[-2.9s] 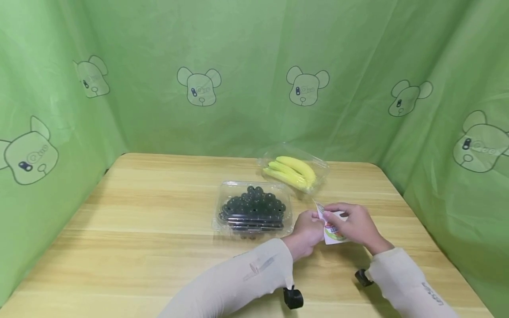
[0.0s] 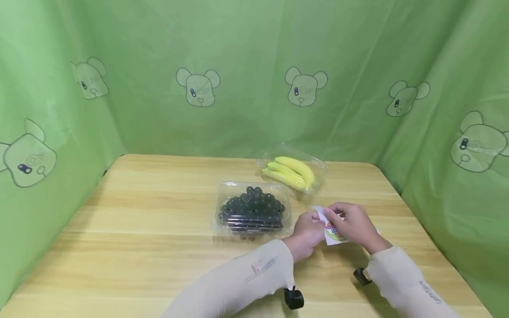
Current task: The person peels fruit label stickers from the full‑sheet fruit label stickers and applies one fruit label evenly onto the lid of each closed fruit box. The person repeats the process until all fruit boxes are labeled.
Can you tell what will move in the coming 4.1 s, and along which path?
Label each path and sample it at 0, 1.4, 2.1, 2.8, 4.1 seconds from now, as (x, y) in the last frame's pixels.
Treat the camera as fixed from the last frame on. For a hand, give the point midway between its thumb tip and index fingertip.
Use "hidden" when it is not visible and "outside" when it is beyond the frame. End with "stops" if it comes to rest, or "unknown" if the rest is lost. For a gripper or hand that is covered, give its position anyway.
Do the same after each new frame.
right hand: (336, 211) (337, 211) (339, 211) (341, 208) (346, 204)

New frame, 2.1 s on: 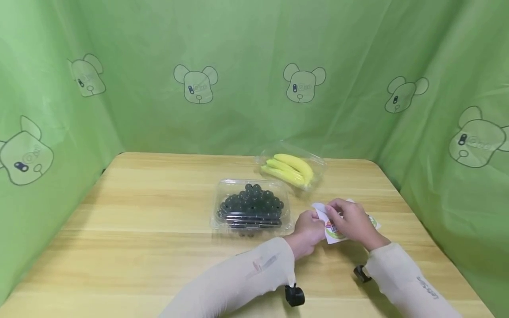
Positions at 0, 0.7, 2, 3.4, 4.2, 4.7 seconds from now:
round colorful fruit label: (322, 209) (322, 208) (326, 205) (330, 202) stops
right hand: (338, 208) (340, 205) (345, 201) (350, 196) stops

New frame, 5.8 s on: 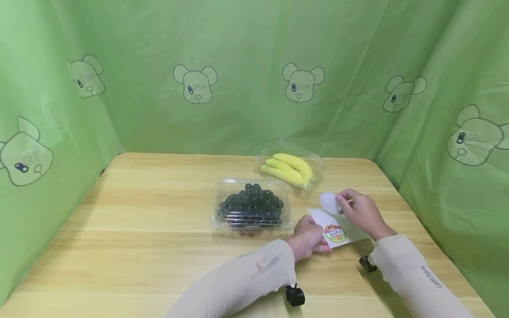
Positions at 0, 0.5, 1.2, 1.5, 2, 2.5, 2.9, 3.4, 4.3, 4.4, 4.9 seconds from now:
left hand: (332, 228) (333, 227) (333, 227) (333, 226) (336, 213) (340, 199) (341, 198) (341, 200) (342, 205) stops

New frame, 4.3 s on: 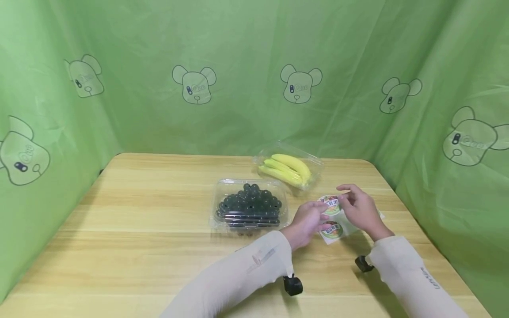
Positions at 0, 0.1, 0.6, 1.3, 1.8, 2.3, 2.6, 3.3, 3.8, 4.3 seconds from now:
round colorful fruit label: (330, 205) (330, 205) (331, 204) (330, 200) (326, 197) (320, 192) (316, 190) (303, 186) (293, 185) (285, 186)
left hand: (340, 204) (340, 205) (340, 205) (334, 199) (330, 196) (325, 190) (319, 188) (305, 183) (296, 182) (287, 183)
right hand: (350, 192) (350, 193) (351, 193) (351, 192) (345, 190) (341, 186) (336, 186) (323, 182) (315, 182) (306, 184)

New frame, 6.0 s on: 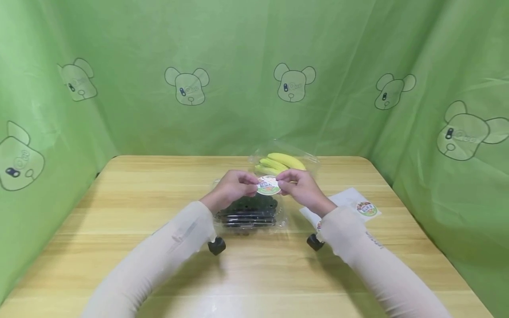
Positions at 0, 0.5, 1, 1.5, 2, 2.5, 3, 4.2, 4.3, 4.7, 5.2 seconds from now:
round colorful fruit label: (268, 185) (263, 187) (258, 189) (254, 191) stops
left hand: (270, 187) (267, 188) (262, 190) (258, 191) stops
right hand: (290, 182) (285, 183) (279, 186) (275, 188) (273, 189) stops

